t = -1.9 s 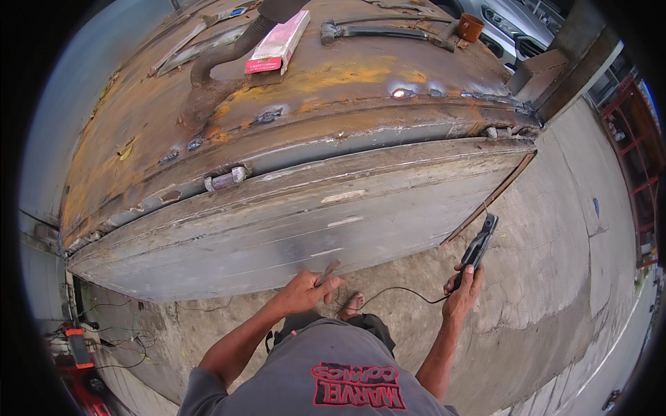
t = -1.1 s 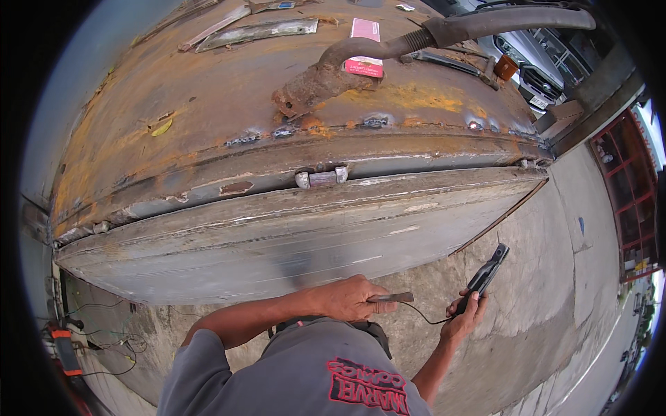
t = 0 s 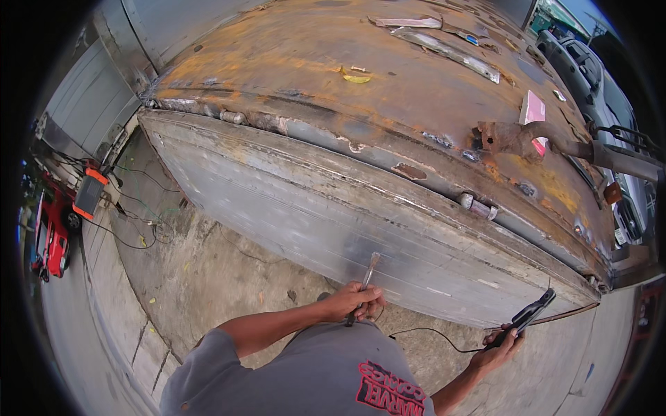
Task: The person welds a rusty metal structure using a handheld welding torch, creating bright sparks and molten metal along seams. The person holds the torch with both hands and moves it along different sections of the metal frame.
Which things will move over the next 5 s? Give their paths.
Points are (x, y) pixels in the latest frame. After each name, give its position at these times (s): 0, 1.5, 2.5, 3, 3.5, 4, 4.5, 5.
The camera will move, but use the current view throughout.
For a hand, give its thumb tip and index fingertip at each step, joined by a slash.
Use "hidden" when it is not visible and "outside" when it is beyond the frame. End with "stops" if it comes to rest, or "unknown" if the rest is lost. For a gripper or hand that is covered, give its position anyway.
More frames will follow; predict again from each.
black welding electrode holder: (523, 317) (535, 340) (544, 322) (561, 273) (558, 251) stops
flat steel chisel: (367, 277) (377, 293) (505, 297) (531, 268) (534, 253) (534, 259) stops
left hand: (379, 289)/(381, 306) (385, 307)/(367, 324) (501, 309)/(477, 290) (522, 283)/(523, 276) (530, 268)/(533, 259) (528, 275)/(531, 268) stops
right hand: (517, 330)/(518, 323) (518, 351)/(526, 345) (525, 336)/(535, 330) (547, 288)/(552, 284) (549, 267)/(554, 264) (547, 264)/(551, 259) stops

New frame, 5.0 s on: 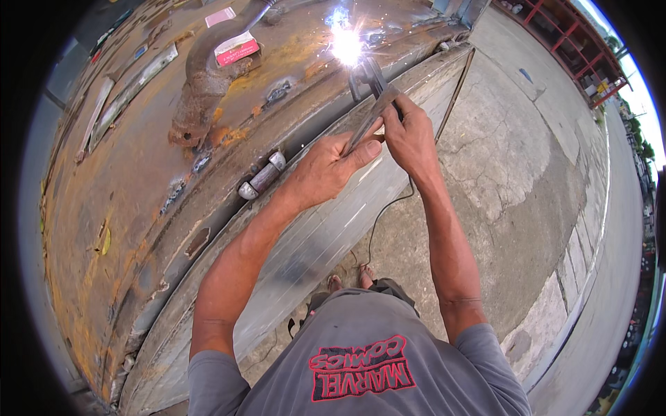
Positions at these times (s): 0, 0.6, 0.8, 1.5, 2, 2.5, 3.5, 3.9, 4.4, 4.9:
black welding electrode holder: (375, 83) (376, 76) (375, 77) (370, 79) (369, 80) (365, 80) stops

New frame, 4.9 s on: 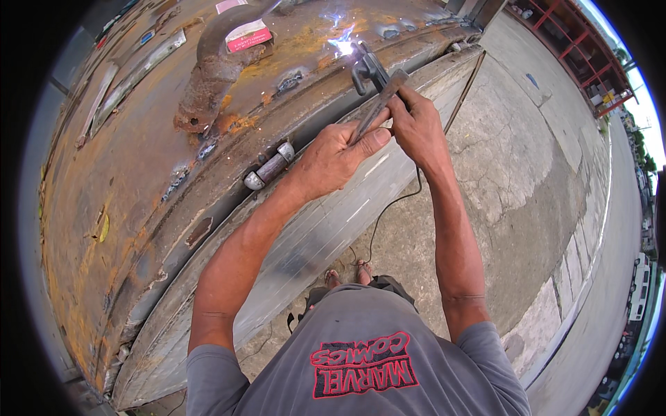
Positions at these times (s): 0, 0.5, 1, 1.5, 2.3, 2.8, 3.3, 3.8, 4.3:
black welding electrode holder: (376, 73) (490, 121) (510, 180) (468, 185) (492, 222) (493, 230) (494, 230) (496, 226) (497, 224)
flat steel chisel: (377, 109) (385, 135) (140, 141) (136, 133) (187, 122) stops
pink welding rod box: (242, 27) (242, 27) (242, 27) (242, 27) (242, 27) (243, 20) (217, 21) (226, 15) (219, 18)
left hand: (389, 134)/(385, 112) (391, 161)/(386, 163) (166, 176)/(197, 187) (137, 150)/(130, 158) (223, 54)/(216, 43) (238, 48)/(223, 26) (196, 47)/(184, 43) (203, 62)/(191, 59) (197, 63)/(196, 47)
right hand: (392, 93)/(389, 90) (485, 141)/(481, 130) (506, 191)/(505, 186) (459, 196)/(474, 194) (481, 228)/(491, 232) (481, 238)/(491, 243) (481, 234)/(489, 242) (483, 229)/(491, 237) (485, 227)/(491, 234)

